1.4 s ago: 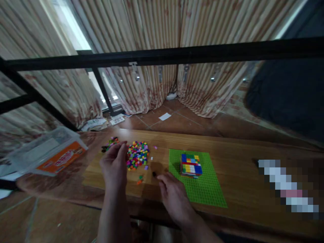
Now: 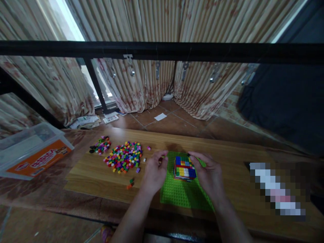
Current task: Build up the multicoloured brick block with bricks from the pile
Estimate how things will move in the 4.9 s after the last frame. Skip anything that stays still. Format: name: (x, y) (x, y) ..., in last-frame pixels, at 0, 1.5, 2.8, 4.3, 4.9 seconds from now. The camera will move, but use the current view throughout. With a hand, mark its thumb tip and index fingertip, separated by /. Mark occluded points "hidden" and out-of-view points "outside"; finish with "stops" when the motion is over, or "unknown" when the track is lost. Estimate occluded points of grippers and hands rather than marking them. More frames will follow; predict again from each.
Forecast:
black brick: (189, 155) (178, 157) (177, 155) hidden (178, 157)
white brick: (144, 160) (144, 160) (144, 160) (179, 164) (183, 155)
left hand: (167, 157)/(170, 153) (170, 169)/(176, 157) unknown
right hand: (192, 157)/(187, 153) (181, 158)/(175, 157) (179, 156)/(177, 155) (176, 166)/(172, 162) (184, 156)/(181, 154)

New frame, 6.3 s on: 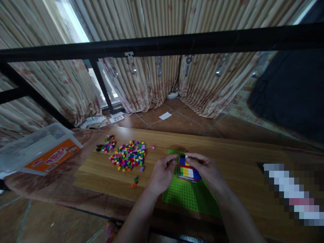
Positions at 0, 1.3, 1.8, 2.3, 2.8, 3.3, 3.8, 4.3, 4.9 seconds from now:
lavender brick: (142, 169) hidden (181, 163) (197, 154) (189, 156) stops
dark green brick: (136, 180) (136, 180) (136, 180) (136, 180) (136, 180) (136, 180) (135, 180) (134, 180) (136, 172)
left hand: (175, 161)/(179, 156) (144, 168)/(145, 169) (181, 168)/(184, 166) (176, 161)/(179, 155) (177, 161)/(182, 156) (178, 163)/(183, 156) (149, 158)/(151, 161) (134, 186)/(133, 181) (135, 175)/(137, 175)
right hand: (186, 158)/(184, 154) (193, 150)/(192, 150) (184, 164)/(182, 159) (198, 155)/(193, 152) (192, 156)/(187, 156) (191, 157)/(187, 157) (197, 154)/(197, 149) (197, 154)/(197, 151) (196, 154)/(196, 151)

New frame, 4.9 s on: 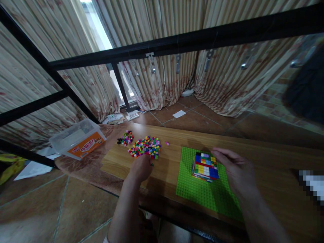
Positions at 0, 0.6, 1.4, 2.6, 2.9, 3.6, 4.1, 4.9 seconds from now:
pink brick: (168, 144) (168, 144) (168, 144) (198, 158) (201, 156) (203, 159) hidden hidden
dark green brick: (151, 164) hidden hidden (159, 156) stops
left hand: (150, 167)/(152, 168) (151, 159)/(154, 158) (159, 153)/(161, 152) (199, 154)/(196, 150) (204, 156)/(200, 152) (205, 159)/(200, 156) (194, 153)/(192, 150) (195, 154)/(193, 152)
right hand: (213, 152)/(213, 149) (213, 152)/(213, 149) (213, 152)/(213, 150) (207, 156)/(204, 150) (203, 157)/(198, 155) (215, 154)/(211, 149) (216, 151)/(211, 150) (208, 155)/(206, 154)

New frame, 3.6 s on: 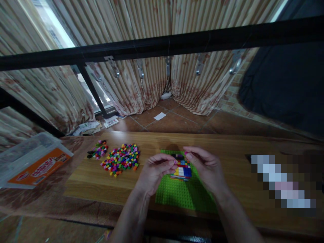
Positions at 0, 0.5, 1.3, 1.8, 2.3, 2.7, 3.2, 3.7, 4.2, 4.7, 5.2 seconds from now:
pink brick: (176, 162) hidden hidden hidden (171, 158) (176, 162) (185, 155) (188, 153) (184, 156) stops
left hand: (176, 162)/(173, 159) (168, 157)/(166, 154) (169, 158)/(168, 156) (171, 158)/(170, 155) (173, 156)/(173, 155) (177, 161)/(175, 156) (173, 155)/(173, 155) (171, 155)/(170, 154) (171, 156)/(171, 155) stops
right hand: (186, 155)/(183, 150) (188, 152)/(185, 151) (182, 156)/(182, 155) (181, 156)/(181, 155) (188, 153)/(187, 150) (175, 165)/(172, 164) (187, 156)/(180, 150) (190, 153)/(187, 153) (188, 154)/(184, 155) stops

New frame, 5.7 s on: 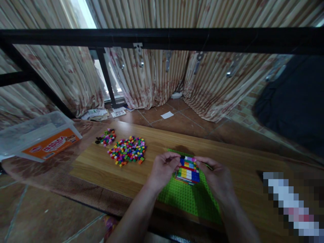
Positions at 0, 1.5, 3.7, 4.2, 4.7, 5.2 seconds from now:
left hand: (182, 158)/(182, 159) (179, 161)/(182, 157) (187, 170)/(177, 161) (189, 174)/(176, 162) (186, 173)/(177, 162) (140, 163)/(140, 164)

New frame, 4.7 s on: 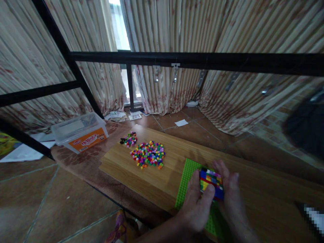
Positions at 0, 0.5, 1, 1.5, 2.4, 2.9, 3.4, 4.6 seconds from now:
orange brick: (159, 167) (163, 165) (168, 163) (213, 177) (222, 174) stops
left hand: (209, 185)/(197, 172) (158, 167)/(158, 168) (171, 163)/(169, 166) (217, 178)/(214, 177) (204, 174)/(199, 168) (203, 174)/(199, 169) stops
right hand: (235, 171)/(217, 159) (243, 169)/(230, 163) (238, 169)/(231, 165) (216, 183)/(211, 171) (223, 175)/(219, 174) (221, 176)/(219, 175) (223, 177)/(219, 171) (218, 177)/(216, 173)

